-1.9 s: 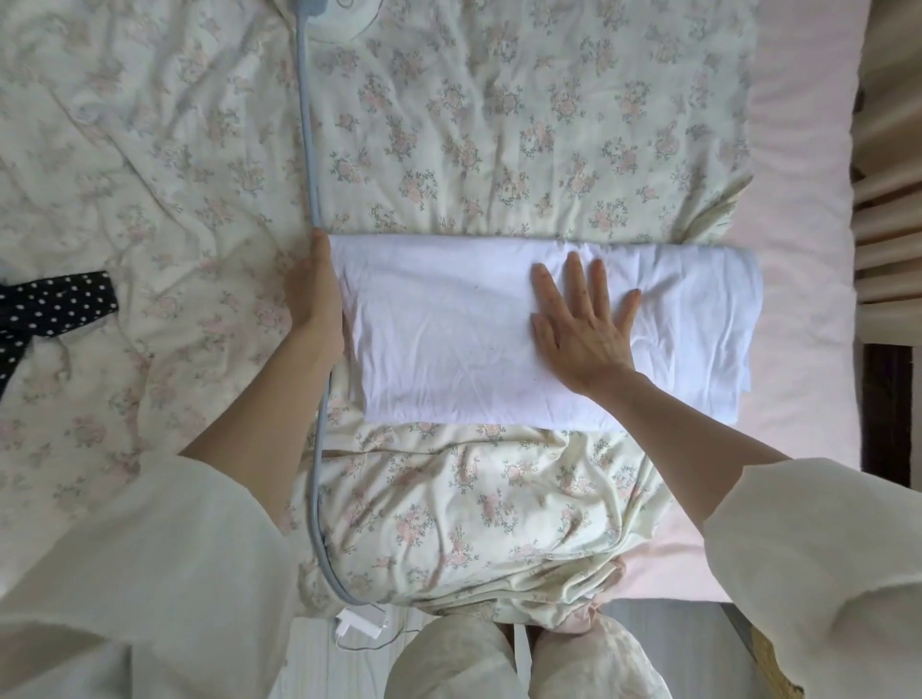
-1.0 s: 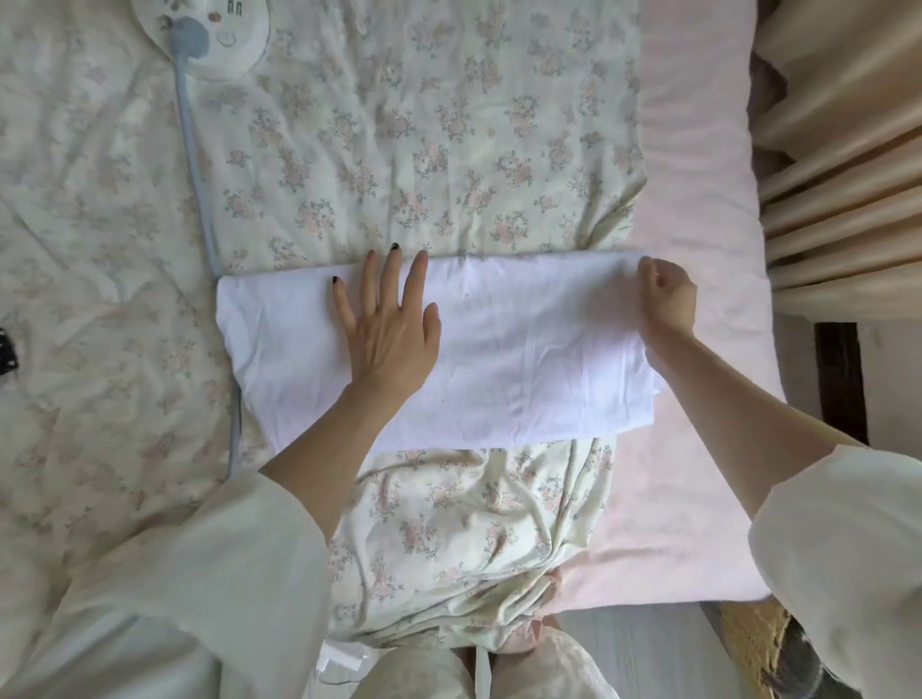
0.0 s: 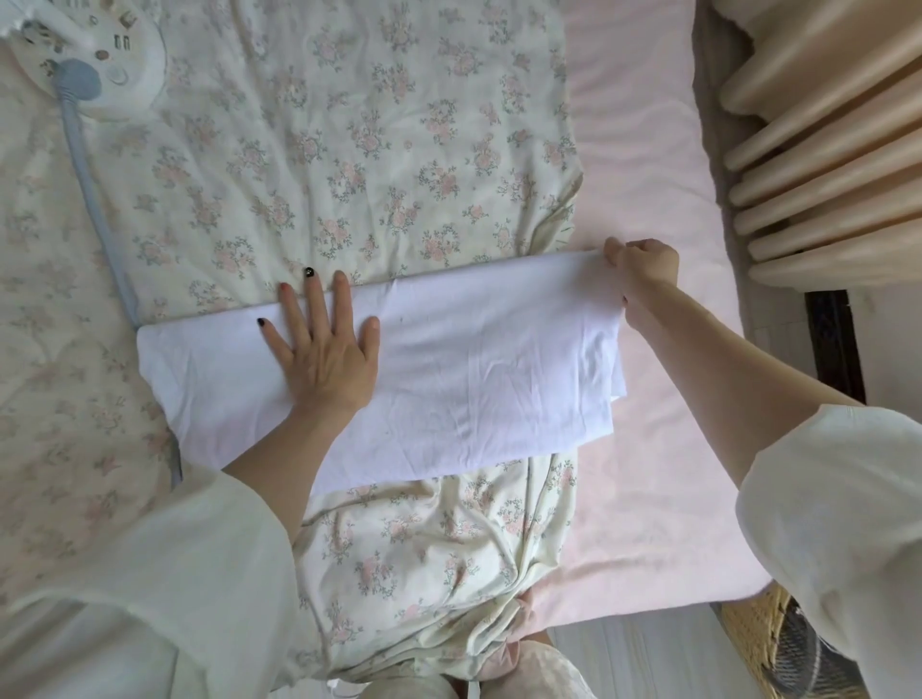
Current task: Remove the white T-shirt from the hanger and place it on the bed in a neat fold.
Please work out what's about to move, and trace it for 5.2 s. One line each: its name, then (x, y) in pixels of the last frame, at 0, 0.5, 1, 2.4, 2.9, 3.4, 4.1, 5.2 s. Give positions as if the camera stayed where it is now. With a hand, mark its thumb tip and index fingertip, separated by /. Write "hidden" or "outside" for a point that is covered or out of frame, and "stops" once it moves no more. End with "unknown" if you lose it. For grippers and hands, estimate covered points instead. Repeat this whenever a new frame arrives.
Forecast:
plain white T-shirt: (392, 375) (388, 383) (394, 383) (366, 389) (270, 411) (269, 410) (282, 404) (300, 403)
left hand: (367, 317)/(332, 273) (346, 285)/(346, 292) (314, 273)/(311, 276) (415, 412)/(410, 375) (168, 374)/(192, 401) (147, 438)/(154, 462) (117, 342)/(150, 361) (210, 335)/(191, 314)
right hand: (612, 241)/(621, 252) (525, 263)/(522, 249) (552, 259)/(562, 242) (469, 349)/(471, 331) (281, 427)/(270, 407) (316, 432)/(298, 379) (296, 372)/(280, 320) (383, 379)/(394, 389)

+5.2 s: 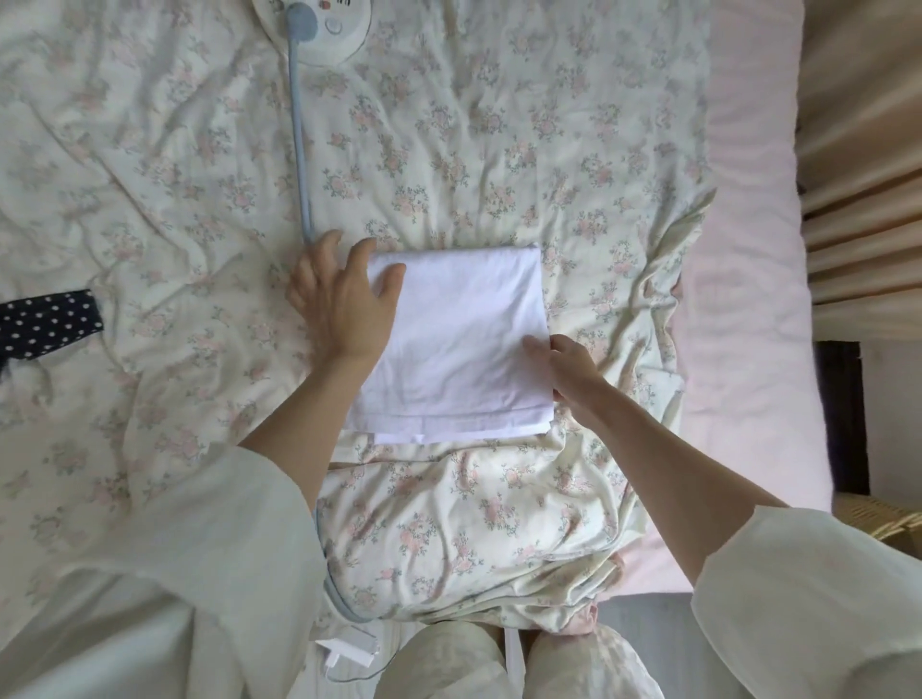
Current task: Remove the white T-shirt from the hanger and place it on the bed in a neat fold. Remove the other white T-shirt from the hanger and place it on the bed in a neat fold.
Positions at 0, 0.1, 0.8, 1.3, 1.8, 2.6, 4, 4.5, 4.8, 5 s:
plain white T-shirt: (449, 344) (451, 344) (435, 343) (435, 344) (441, 345) (789, 455) (793, 566) (795, 579) stops
left hand: (392, 265)/(370, 245) (394, 256)/(386, 255) (445, 333)/(437, 283) (410, 350)/(340, 315) (379, 316)/(344, 325) (712, 372)/(682, 384) (763, 536)/(796, 513) (749, 556)/(792, 536) outside outside
right hand: (526, 335)/(528, 348) (531, 338)/(532, 357) (490, 303)/(484, 264) (499, 381)/(518, 330) (520, 337)/(520, 338) (839, 460)/(785, 452) (775, 591)/(795, 589) (761, 591)/(792, 580) outside outside

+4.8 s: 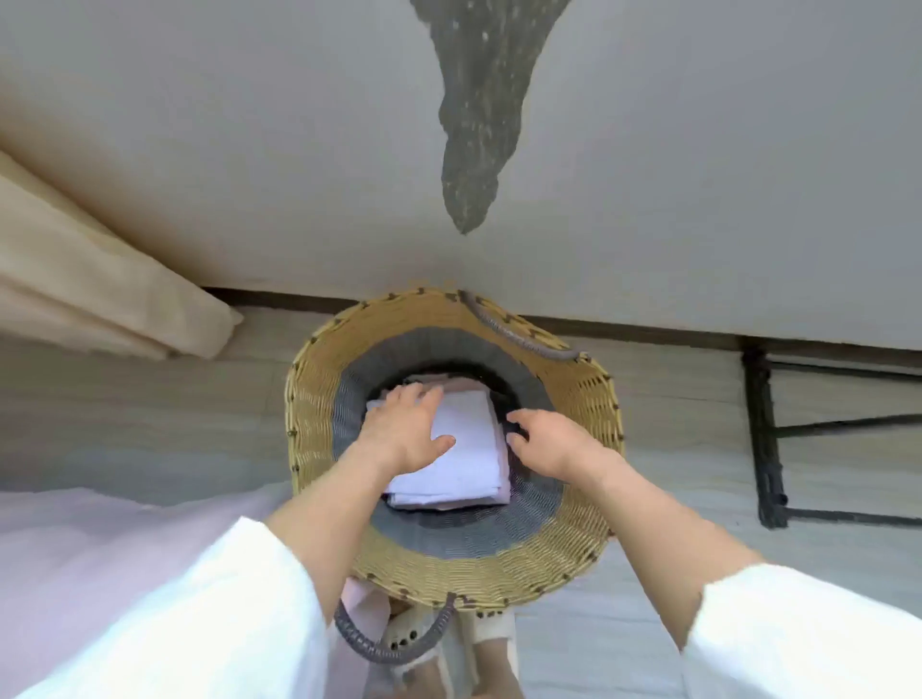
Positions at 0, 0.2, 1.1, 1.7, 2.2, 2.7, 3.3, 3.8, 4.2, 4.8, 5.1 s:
left hand: (452, 431)/(437, 377) (560, 344)/(541, 261) unknown
right hand: (511, 427)/(510, 410) (630, 352)/(613, 332) unknown

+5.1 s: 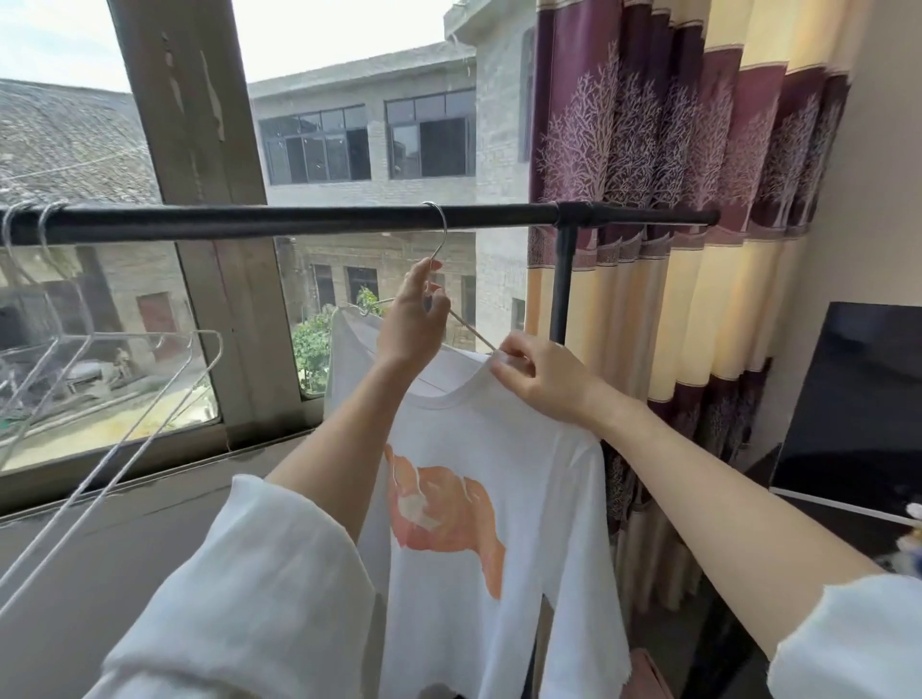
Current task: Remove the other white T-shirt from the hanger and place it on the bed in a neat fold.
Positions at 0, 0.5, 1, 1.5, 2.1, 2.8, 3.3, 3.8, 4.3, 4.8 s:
white T-shirt with orange print: (468, 526) (484, 517) (473, 503) (493, 557) (543, 565) (554, 608) outside hidden hidden hidden
white wire hanger: (439, 314) (454, 314) (448, 303) (482, 340) (524, 272) (406, 276) hidden hidden hidden hidden
left hand: (435, 288)/(438, 262) (447, 287)/(420, 279) (470, 336)/(484, 369) (483, 315)/(491, 328) (491, 383)/(473, 366) (471, 432)/(486, 447) outside unknown
right hand: (489, 362)/(498, 373) (514, 420)/(567, 428) (480, 427)/(512, 444) (510, 550)/(538, 551) (595, 427)/(612, 452) (620, 474)/(641, 487) outside unknown

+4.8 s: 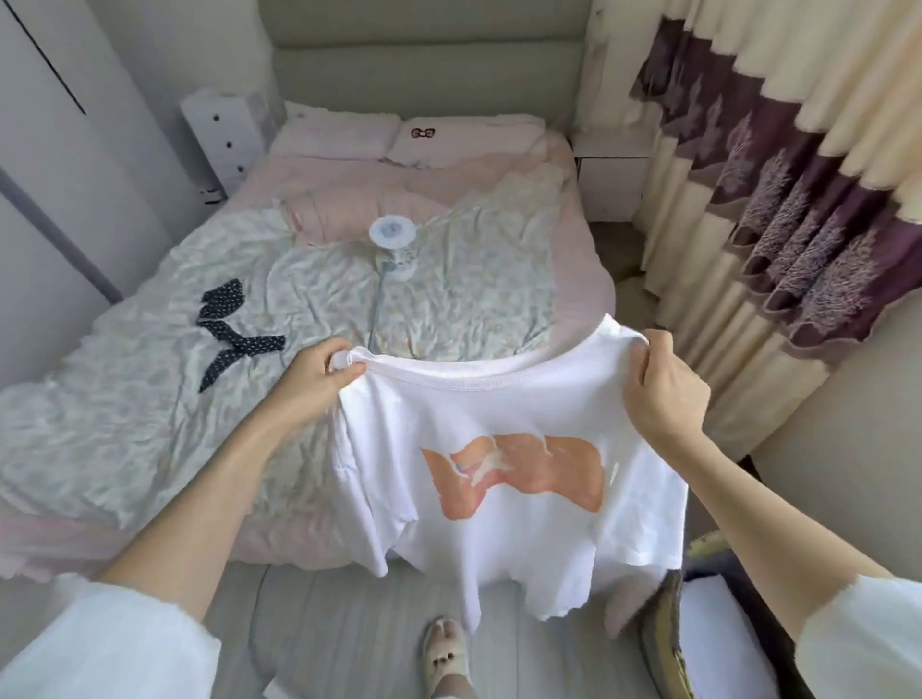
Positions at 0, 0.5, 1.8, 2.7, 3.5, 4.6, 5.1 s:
white T-shirt with orange print: (511, 478) (485, 338) (514, 383) (525, 378) (497, 381) stops
left hand: (363, 366)/(366, 358) (407, 236)/(393, 218) (556, 324)/(554, 321) (577, 321)/(574, 316) (541, 382)/(544, 367) (545, 410)/(536, 410) (509, 393)/(513, 393)
right hand: (652, 341)/(647, 345) (566, 234)/(573, 223) (638, 367)/(632, 375) (621, 377)/(620, 386) (579, 417)/(577, 417) (572, 457)/(565, 458) (567, 410)/(572, 422)

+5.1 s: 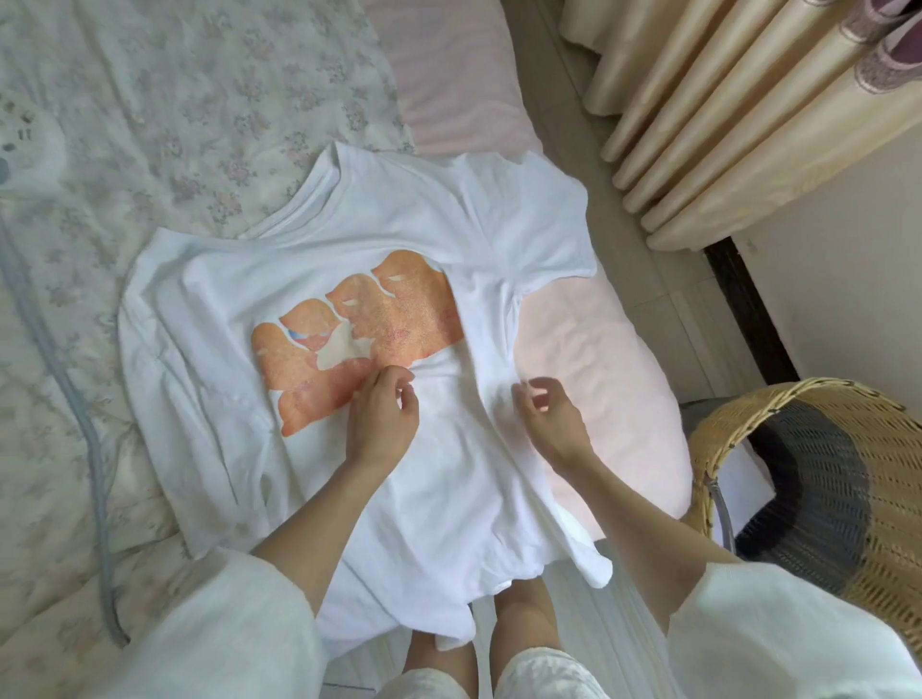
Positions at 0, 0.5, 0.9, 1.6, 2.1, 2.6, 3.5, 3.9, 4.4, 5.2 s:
white T-shirt with orange print: (372, 392) (380, 386) (376, 382) (317, 316) (313, 316) (306, 320) (237, 332) (267, 325) (262, 318) (300, 330)
left hand: (402, 390)/(409, 381) (337, 372)/(322, 346) (176, 267)/(113, 284) (42, 180)/outside (89, 351)/(102, 364) outside outside (9, 287)/outside (56, 197)/(63, 203) (105, 235)/(112, 224)
right hand: (516, 385)/(526, 384) (518, 338)/(529, 320) (379, 203)/(364, 152) (284, 85)/(280, 28) (214, 345)/(194, 334) (146, 410)/(98, 391) (138, 318)/(115, 332) (142, 299)/(143, 306) (205, 255)/(190, 274) (249, 284)/(275, 296)

